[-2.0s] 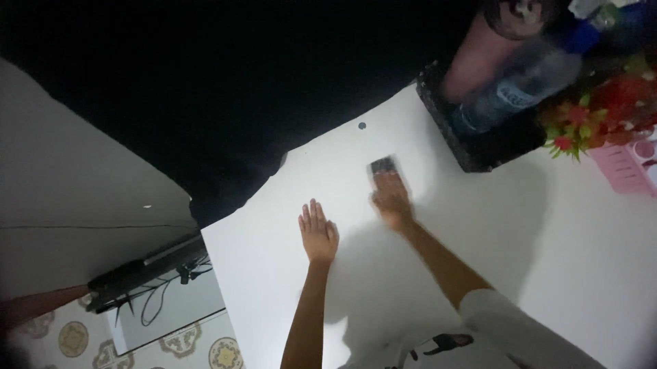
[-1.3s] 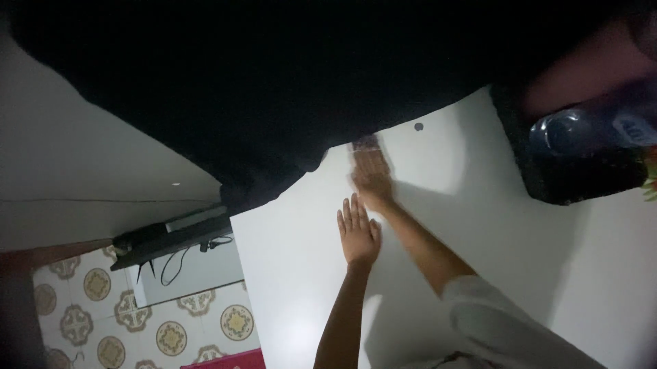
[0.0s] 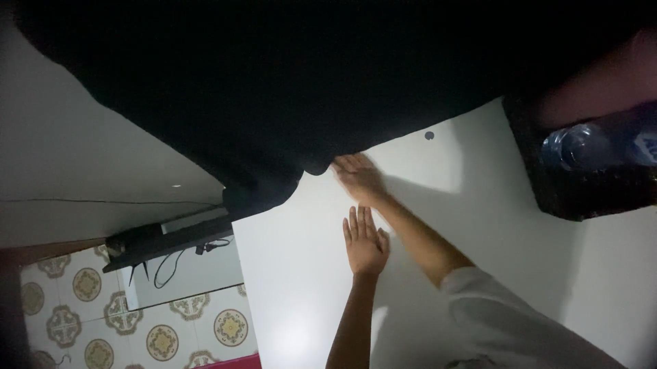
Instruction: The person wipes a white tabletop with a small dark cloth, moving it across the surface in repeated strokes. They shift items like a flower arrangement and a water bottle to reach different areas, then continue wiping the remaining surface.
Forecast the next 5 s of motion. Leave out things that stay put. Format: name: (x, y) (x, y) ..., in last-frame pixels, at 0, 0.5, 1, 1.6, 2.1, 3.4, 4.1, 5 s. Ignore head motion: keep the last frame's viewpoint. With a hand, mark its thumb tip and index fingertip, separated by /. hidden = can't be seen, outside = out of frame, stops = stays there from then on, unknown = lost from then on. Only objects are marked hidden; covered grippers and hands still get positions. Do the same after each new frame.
small dark checked cloth: (351, 162) (464, 126) (440, 137) (445, 181) stops
right hand: (335, 174)/(332, 165) (445, 133)/(446, 123) (425, 134)/(431, 136) (425, 131)/(436, 137) (426, 129)/(434, 132) (425, 130)/(436, 136) (424, 130)/(441, 142) (431, 131)/(433, 132)

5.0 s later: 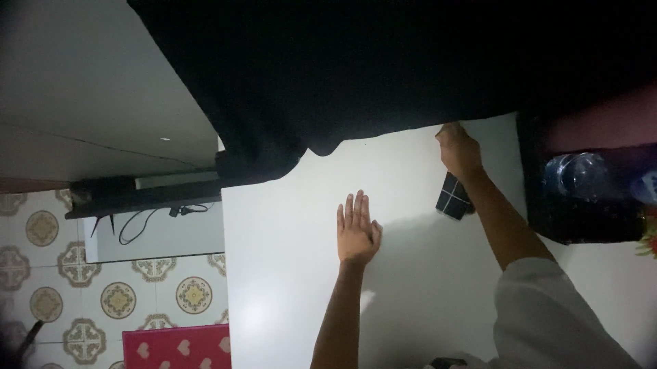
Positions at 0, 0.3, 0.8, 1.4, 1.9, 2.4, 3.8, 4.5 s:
small dark round sticker: hidden hidden (447, 138) (431, 157) (429, 159) (429, 159) (404, 196) (383, 231)
right hand: (439, 138)/(441, 139) (437, 137)/(440, 134) (453, 133)/(447, 138) (438, 159)/(441, 148) (437, 166)/(436, 164) (438, 142)/(432, 136) (399, 192)/(402, 192) (385, 179)/(371, 166)

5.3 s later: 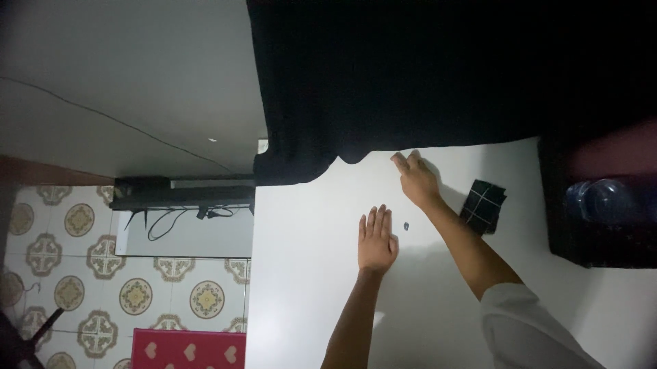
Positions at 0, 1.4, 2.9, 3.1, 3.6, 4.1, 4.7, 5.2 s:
small dark checked cloth: (483, 207) (483, 207) (451, 155) (453, 161) (458, 177) (263, 219) (489, 257) (292, 244)
left hand: (391, 235)/(388, 210) (394, 236)/(391, 211) (394, 239)/(391, 212) (387, 243)/(395, 210) (328, 215)/(322, 196) (272, 170)/(274, 153) (280, 248)/(279, 225) (262, 251)/(258, 227)
right hand: (405, 172)/(396, 157) (453, 182)/(455, 169) (431, 160)/(440, 149) (319, 177)/(325, 184) (436, 178)/(453, 166) (254, 226)/(259, 213) (464, 248)/(484, 238) (293, 243)/(292, 228)

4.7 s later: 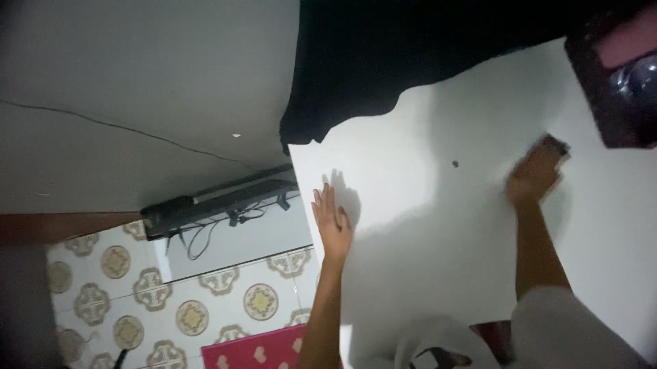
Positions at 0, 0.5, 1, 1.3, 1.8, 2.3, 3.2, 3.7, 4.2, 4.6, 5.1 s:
small dark checked cloth: (549, 156) (349, 197) (427, 112) (321, 157) (460, 81) (417, 106) (341, 148) (551, 100) (346, 191) (533, 168) (321, 271)
left hand: (337, 207)/(330, 185) (323, 213)/(313, 190) (339, 236)/(329, 212) (341, 233)/(332, 212) (368, 229)/(354, 207) (368, 230)/(355, 208) (373, 230)/(358, 207) (376, 234)/(362, 210) (370, 252)/(365, 237) (370, 283)/(364, 261) (346, 345)/(337, 324)
right hand: (517, 158)/(535, 142) (346, 201)/(339, 188) (412, 126)/(418, 102) (322, 173)/(314, 158) (446, 94)/(455, 77) (297, 148)/(308, 148) (341, 170)/(333, 152) (526, 118)/(534, 105) (349, 210)/(339, 195) (502, 177)/(514, 157) (326, 279)/(315, 263)

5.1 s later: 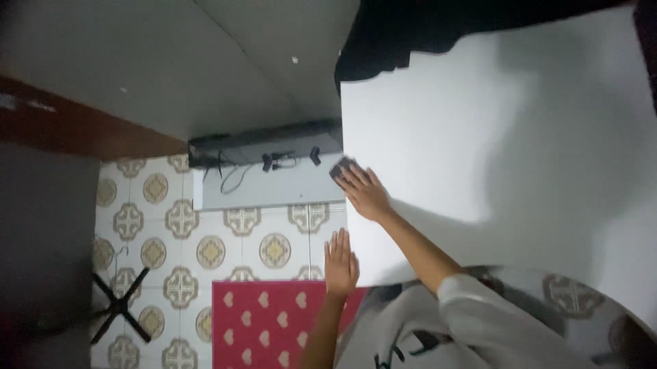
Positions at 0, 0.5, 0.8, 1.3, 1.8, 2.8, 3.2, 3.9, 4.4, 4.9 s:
small dark checked cloth: (346, 174) (508, 167) (351, 206) (520, 199) (356, 262) (570, 244) (424, 216) (438, 186) (522, 184) (467, 165)
left hand: (353, 249)/(350, 227) (361, 234)/(357, 211) (341, 233)/(331, 211) (349, 227)/(341, 205) (325, 236)/(311, 218) (399, 225)/(399, 201) (399, 210)/(396, 189) (391, 208)/(386, 186) (393, 207)/(384, 185) (411, 206)/(401, 183)
right hand: (348, 189)/(340, 175) (487, 171)/(498, 157) (348, 229)/(341, 212) (492, 212)/(501, 192) (365, 283)/(354, 271) (543, 254)/(554, 235) (417, 238)/(418, 219) (428, 208)/(427, 191) (491, 195)/(503, 178) (455, 182)/(453, 163)

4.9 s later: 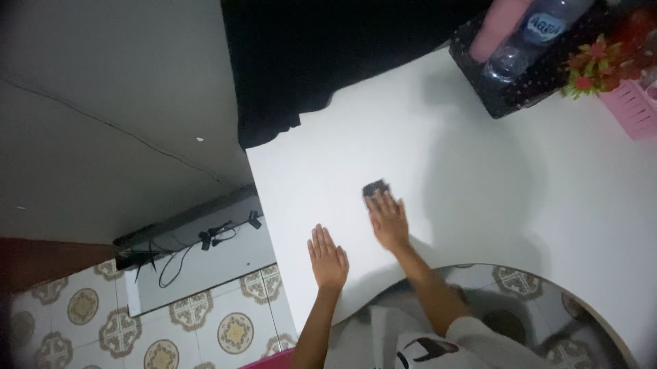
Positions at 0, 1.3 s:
small dark checked cloth: (378, 196) (404, 185)
left hand: (340, 247)/(326, 229) (374, 211)/(366, 191)
right hand: (370, 214)/(365, 198) (434, 189)/(430, 170)

